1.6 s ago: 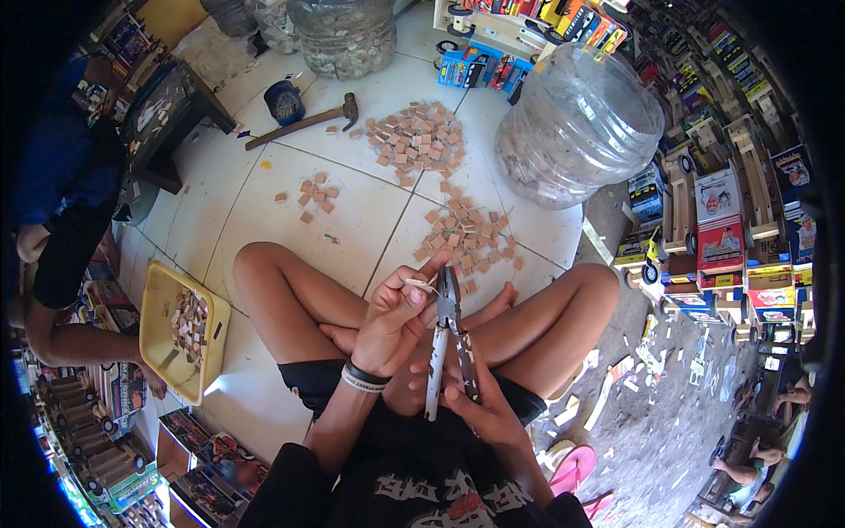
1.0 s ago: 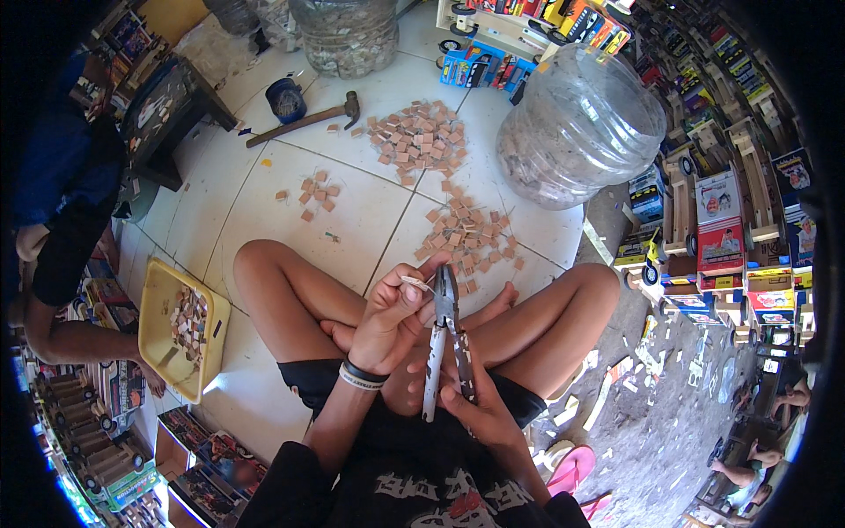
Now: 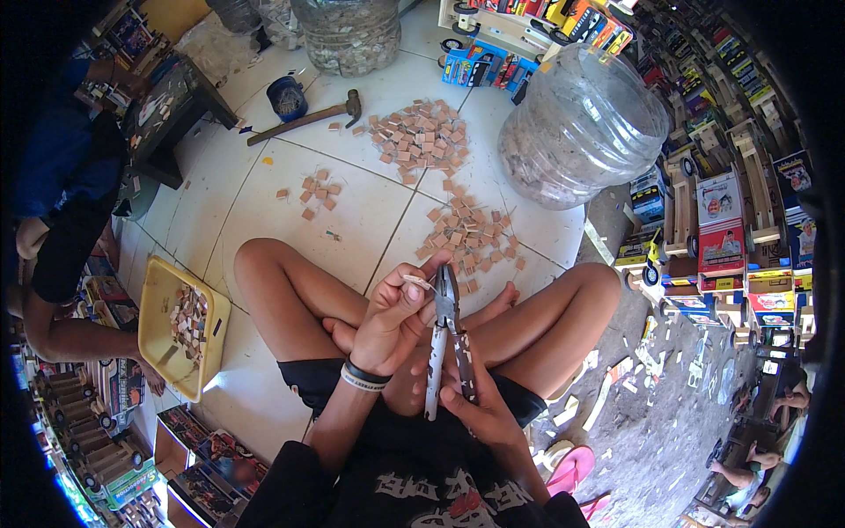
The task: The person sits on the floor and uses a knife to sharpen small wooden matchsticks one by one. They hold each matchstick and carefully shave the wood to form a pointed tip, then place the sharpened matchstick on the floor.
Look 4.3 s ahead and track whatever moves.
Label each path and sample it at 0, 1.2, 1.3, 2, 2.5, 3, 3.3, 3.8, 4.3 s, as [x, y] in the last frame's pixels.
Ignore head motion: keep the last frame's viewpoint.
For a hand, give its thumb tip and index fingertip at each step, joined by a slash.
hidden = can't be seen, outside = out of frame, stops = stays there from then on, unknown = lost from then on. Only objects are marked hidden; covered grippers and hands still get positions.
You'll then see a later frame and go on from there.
metal pliers with worn white handles: [448, 329] [510, 322] [516, 323] [477, 326] [513, 322] [520, 324] [494, 323] [476, 321] [475, 319]
small wooden square with wire pin: [416, 281] [372, 226] [377, 213] stops
small wooden square with wire pin: hidden hidden hidden [420, 252] [417, 229] [411, 217] [439, 234] [456, 259] [455, 257]
left hand: [414, 287]/[421, 280] [369, 251]/[360, 231] [396, 262]/[396, 241] [433, 264]/[432, 243] [502, 276]/[506, 263] [404, 231]/[413, 215] [431, 235]/[434, 225] [451, 266]/[447, 254] [449, 265]/[446, 254]
right hand: [443, 390]/[441, 334] [487, 352]/[495, 339] [494, 350]/[500, 338] [460, 360]/[463, 354] [493, 355]/[497, 330] [500, 352]/[500, 338] [477, 359]/[478, 349] [461, 360]/[467, 343] [461, 360]/[473, 332]

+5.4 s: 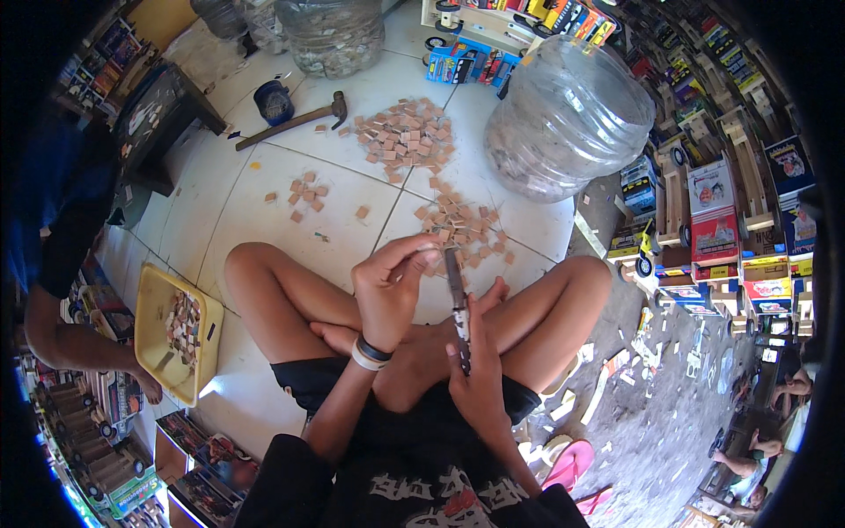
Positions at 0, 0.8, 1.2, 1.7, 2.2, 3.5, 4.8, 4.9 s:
metal pliers with worn white handles: [459, 308] [460, 319] [460, 320] [444, 341] [449, 337] [439, 322] [451, 315] [466, 315]
small wooden square with wire pin: [430, 246] [413, 253] [414, 253] [408, 274] [416, 272] [409, 276] [389, 267] [377, 247]
left hand: [428, 252]/[430, 234] [413, 254]/[417, 241] [415, 254]/[419, 243] [416, 286]/[437, 273] [419, 289]/[429, 279] [408, 277]/[412, 279] [397, 273]/[399, 265] [376, 252]/[371, 241]
right hand: [454, 345]/[476, 296] [453, 359]/[470, 310] [453, 358]/[470, 308] [459, 393]/[433, 374] [448, 369]/[458, 319] [438, 380]/[428, 332] [433, 353]/[442, 346] [448, 350]/[455, 338]

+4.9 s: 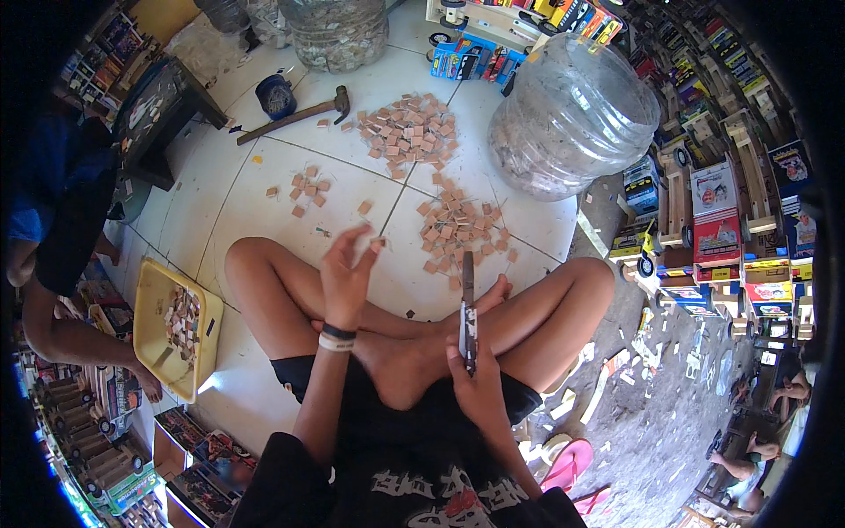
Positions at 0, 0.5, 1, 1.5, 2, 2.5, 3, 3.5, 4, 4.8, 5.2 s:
metal pliers with worn white handles: [469, 313] [487, 313] [460, 313] [458, 312] [451, 309] [466, 308] [453, 318] [443, 326] [443, 327] [435, 338] [432, 333]
small wooden square with wire pin: hidden [423, 224] [422, 245] [427, 258] [427, 258] [389, 245] [396, 252] [387, 267] [386, 268] [391, 288] [389, 260]
left hand: [378, 248]/[374, 237] [420, 239]/[424, 224] [418, 254]/[422, 239] [422, 265]/[426, 250] [419, 263]/[424, 250] [393, 250]/[395, 236] [401, 262]/[407, 244] [386, 273]/[423, 252] [385, 279]/[417, 260] [406, 302]/[422, 276] [385, 263]/[393, 261]
right hand: [450, 347]/[457, 336] [466, 347]/[470, 333] [450, 354]/[469, 310] [446, 356]/[463, 310] [455, 353]/[468, 297] [456, 351]/[476, 298] [448, 361]/[460, 305] [441, 376]/[436, 359] [439, 383]/[433, 363] [442, 371]/[446, 318] [430, 383]/[431, 331]

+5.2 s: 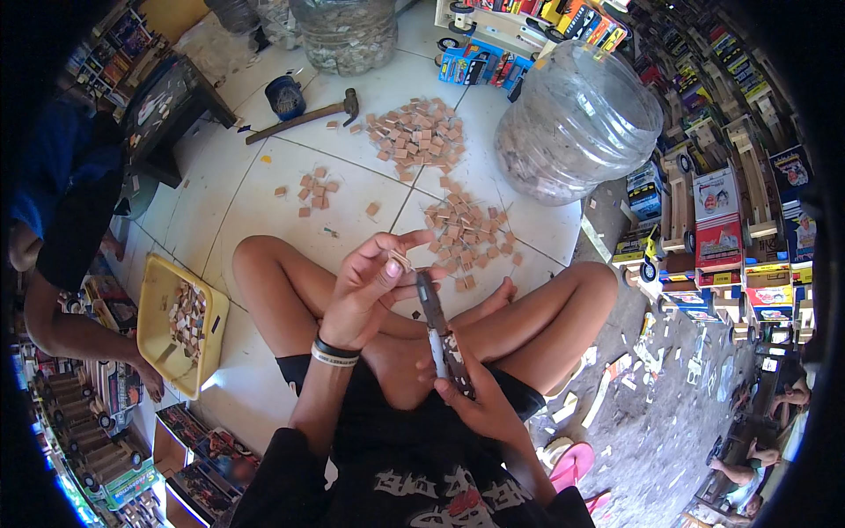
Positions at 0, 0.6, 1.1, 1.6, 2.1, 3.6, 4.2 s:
metal pliers with worn white handles: [438, 333] [442, 321] [440, 321] [440, 321] [432, 333] [452, 313] [450, 312]
small wooden square with wire pin: [399, 259] [414, 274] [411, 276] [409, 275] [403, 285] [425, 252] [420, 257]
left hand: [395, 262]/[403, 260] [409, 284]/[418, 272] [410, 283]/[413, 278] [409, 286]/[408, 284] [402, 292]/[405, 286] [432, 258]/[425, 250] [426, 263]/[420, 254]
right hand: [436, 382]/[437, 331] [439, 377]/[430, 343] [433, 375]/[419, 348] [432, 374]/[414, 357] [404, 375]/[407, 372] [439, 355]/[460, 304] [436, 353]/[460, 302]

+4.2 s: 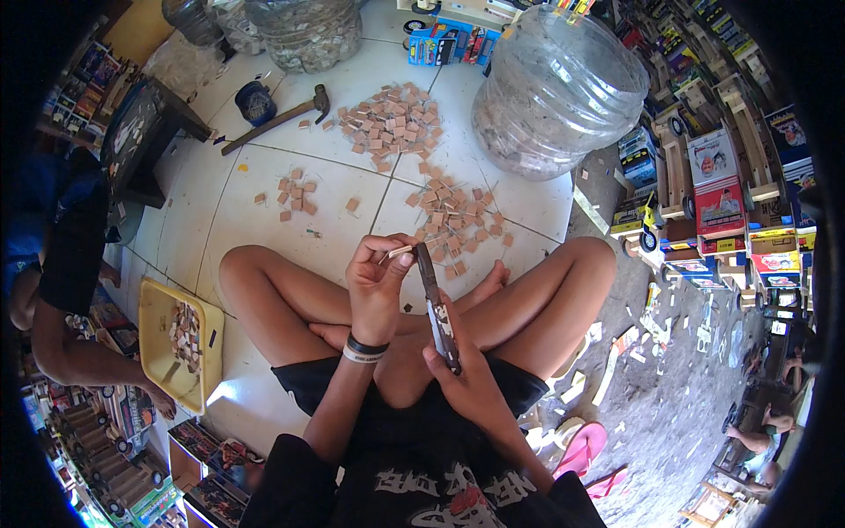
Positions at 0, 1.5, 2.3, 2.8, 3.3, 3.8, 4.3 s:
metal pliers with worn white handles: [437, 305] [447, 301] [456, 303] [450, 314] [440, 323] [440, 313] [441, 310]
small wooden square with wire pin: [400, 251] [414, 252] [387, 237] [395, 253] [391, 268] [369, 256] [403, 272]
left hand: [407, 257]/[400, 248] [413, 254]/[413, 234] [389, 244]/[394, 228] [393, 267]/[423, 239] [399, 284]/[409, 263] [373, 269]/[383, 257] [397, 279]/[411, 267]
right hand: [426, 348]/[447, 293] [461, 347]/[463, 282] [458, 340]/[463, 286] [446, 369]/[439, 332] [454, 360]/[447, 307] [435, 365]/[436, 309] [439, 373]/[429, 325]

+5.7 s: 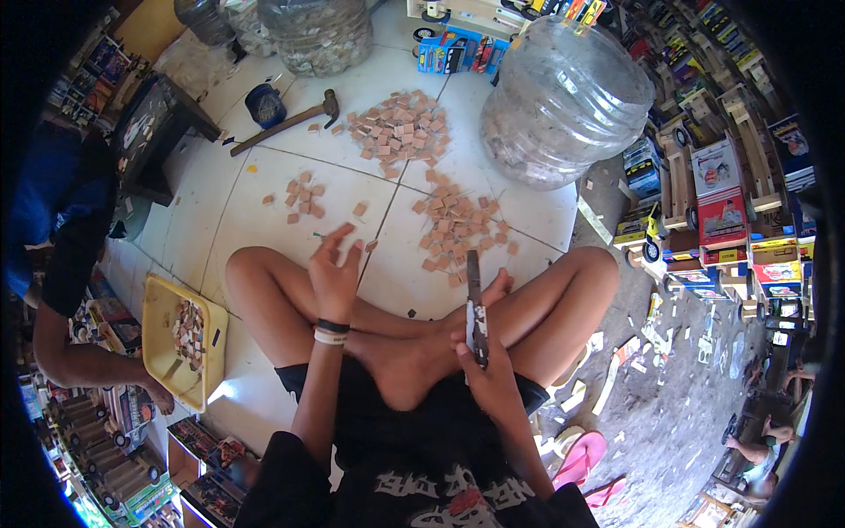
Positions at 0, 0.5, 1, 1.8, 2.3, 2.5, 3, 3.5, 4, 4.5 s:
metal pliers with worn white handles: [475, 308] [493, 311] [487, 315] [476, 307] [468, 305] [468, 305] [468, 307] [461, 306] [458, 303] [482, 301]
small wooden square with wire pin: hidden hidden [352, 195] [411, 233] [437, 248] [437, 248] [438, 248] [428, 249] [436, 249] [408, 228]
left hand: [357, 244]/[355, 234] [423, 207]/[428, 197] [356, 192]/[359, 180] [428, 225]/[425, 214] [432, 253]/[431, 244] [430, 253]/[429, 246] [433, 255]/[431, 237] [430, 252]/[428, 238] [433, 253]/[434, 235] [410, 236]/[414, 219]
right hand: [458, 344]/[464, 327] [471, 348]/[478, 329] [470, 347]/[470, 334] [461, 347]/[469, 319] [454, 346]/[467, 306] [456, 346]/[469, 307] [453, 350]/[468, 305] [441, 356]/[465, 297] [457, 341]/[475, 285] [473, 340]/[495, 285]

